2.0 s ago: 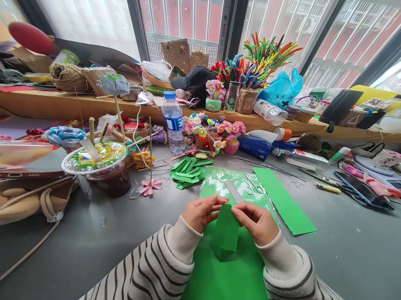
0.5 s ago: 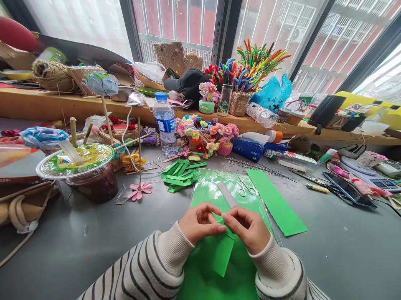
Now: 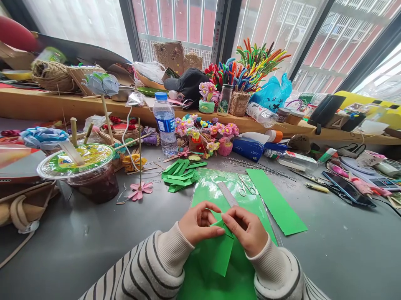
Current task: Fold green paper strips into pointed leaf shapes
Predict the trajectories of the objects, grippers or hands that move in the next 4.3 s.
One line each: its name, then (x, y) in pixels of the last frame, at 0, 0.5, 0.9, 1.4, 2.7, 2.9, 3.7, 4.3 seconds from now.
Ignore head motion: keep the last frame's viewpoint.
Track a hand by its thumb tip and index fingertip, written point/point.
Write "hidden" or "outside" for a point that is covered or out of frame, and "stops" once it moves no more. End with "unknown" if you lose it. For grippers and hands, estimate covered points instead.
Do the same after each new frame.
folded green paper strip: (221, 248) (220, 249) (221, 251) (218, 261) (220, 261) (220, 261) (220, 256) (221, 241)
left hand: (225, 234)/(218, 215) (223, 227)/(217, 214) (223, 228)/(218, 212) (224, 239)/(220, 215) (225, 231)/(219, 235) (224, 232)/(217, 235) (223, 228)/(218, 233) (220, 219)/(214, 224)
right hand: (224, 218)/(226, 228) (224, 218)/(228, 228) (223, 219)/(229, 229) (222, 225)/(229, 237) (224, 224)/(228, 236) (223, 225)/(229, 238) (227, 219)/(233, 233) (228, 220)/(234, 228)

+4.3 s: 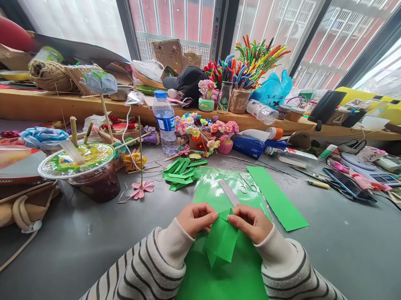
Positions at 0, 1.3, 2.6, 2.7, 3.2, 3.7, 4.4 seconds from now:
folded green paper strip: (222, 237) (219, 244) (219, 242) (221, 237) (217, 248) (215, 243) (214, 243)
left hand: (222, 215)/(216, 221) (225, 220)/(214, 225) (226, 221)/(220, 223) (225, 218)/(220, 221) (226, 220)/(215, 225) (226, 222)/(216, 226) (226, 227)/(212, 232)
right hand: (229, 216)/(235, 224) (222, 224)/(230, 230) (224, 225)/(232, 230) (225, 222)/(234, 226) (225, 213)/(231, 223) (224, 213)/(229, 223) (227, 210)/(231, 224)

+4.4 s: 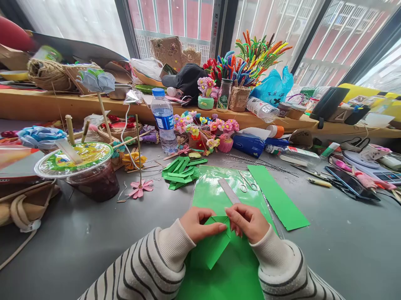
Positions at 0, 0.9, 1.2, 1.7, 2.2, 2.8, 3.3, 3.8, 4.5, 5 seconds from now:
left hand: (226, 227)/(212, 231) (226, 226)/(213, 232) (226, 225)/(211, 231) (225, 223)/(214, 230) (226, 228)/(215, 232) (226, 229)/(215, 232) (225, 227)/(216, 231) (225, 222)/(217, 225) stops
right hand: (226, 210)/(230, 224) (225, 211)/(228, 221) (224, 210)/(227, 219) (223, 209)/(225, 217) (225, 213)/(226, 223) (230, 210)/(228, 219) (226, 210)/(229, 223) (227, 215)/(228, 223) stops

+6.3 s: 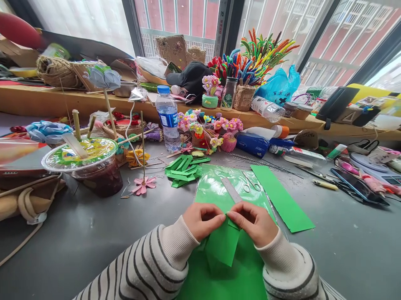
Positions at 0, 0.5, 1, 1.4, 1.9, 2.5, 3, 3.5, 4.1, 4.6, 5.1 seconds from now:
folded green paper strip: (224, 241) (223, 244) (223, 242) (228, 218) (223, 214) (222, 213) (220, 215) (224, 215) (223, 216) stops
left hand: (227, 217)/(225, 224) (225, 218)/(226, 222) (222, 216)/(226, 216) (223, 211)/(222, 209) (222, 212)/(219, 210) (219, 203)/(220, 208) (216, 198)/(221, 207) (220, 208)/(223, 206) (220, 206)/(219, 211) (219, 208)/(219, 210) (219, 210)/(220, 211)
right hand: (229, 213)/(232, 218) (228, 214)/(231, 220) (231, 213)/(233, 218) (242, 198)/(242, 202) (237, 203)/(235, 200) (233, 207)/(229, 202) (232, 208)/(227, 204) (234, 205)/(229, 204) (230, 209)/(227, 208) stops

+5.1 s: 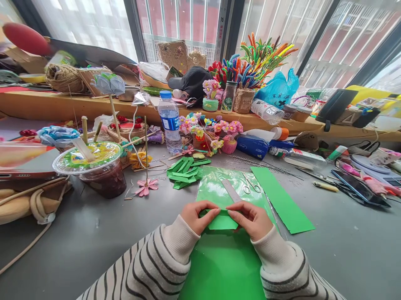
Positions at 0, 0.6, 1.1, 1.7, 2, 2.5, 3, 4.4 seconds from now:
left hand: (220, 211)/(220, 213) (223, 216)/(225, 217) (222, 215)/(222, 218) (219, 210)/(218, 211) (217, 206)/(216, 208) (214, 204)/(215, 208) (223, 216)/(219, 218) (222, 214)/(226, 211)
right hand: (229, 212)/(227, 211) (229, 214)/(228, 218) (229, 216)/(234, 219) (236, 211)/(239, 215) (243, 201)/(239, 208) (241, 201)/(241, 211) (232, 210)/(234, 214) (237, 209)/(234, 213)

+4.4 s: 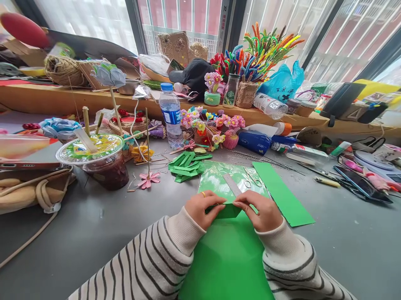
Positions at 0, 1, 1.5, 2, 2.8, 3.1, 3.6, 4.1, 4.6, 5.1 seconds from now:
folded green paper strip: (228, 211) (224, 209) (225, 208) (223, 212) (227, 209) (229, 209) (228, 203) (224, 208) stops
left hand: (223, 206)/(227, 204) (226, 203)/(220, 196) (228, 207)/(220, 207) (225, 197)/(226, 207) (226, 199)/(225, 207) (225, 205)/(224, 207) (223, 201)/(220, 203) (222, 193)/(223, 203) (225, 199)/(223, 203) (225, 202)/(223, 201)
right hand: (238, 202)/(235, 206) (233, 206)/(232, 209) (233, 206)/(231, 203) (231, 206)/(226, 201) (234, 201)/(226, 201) (238, 199)/(232, 201) (232, 204)/(229, 199) stops

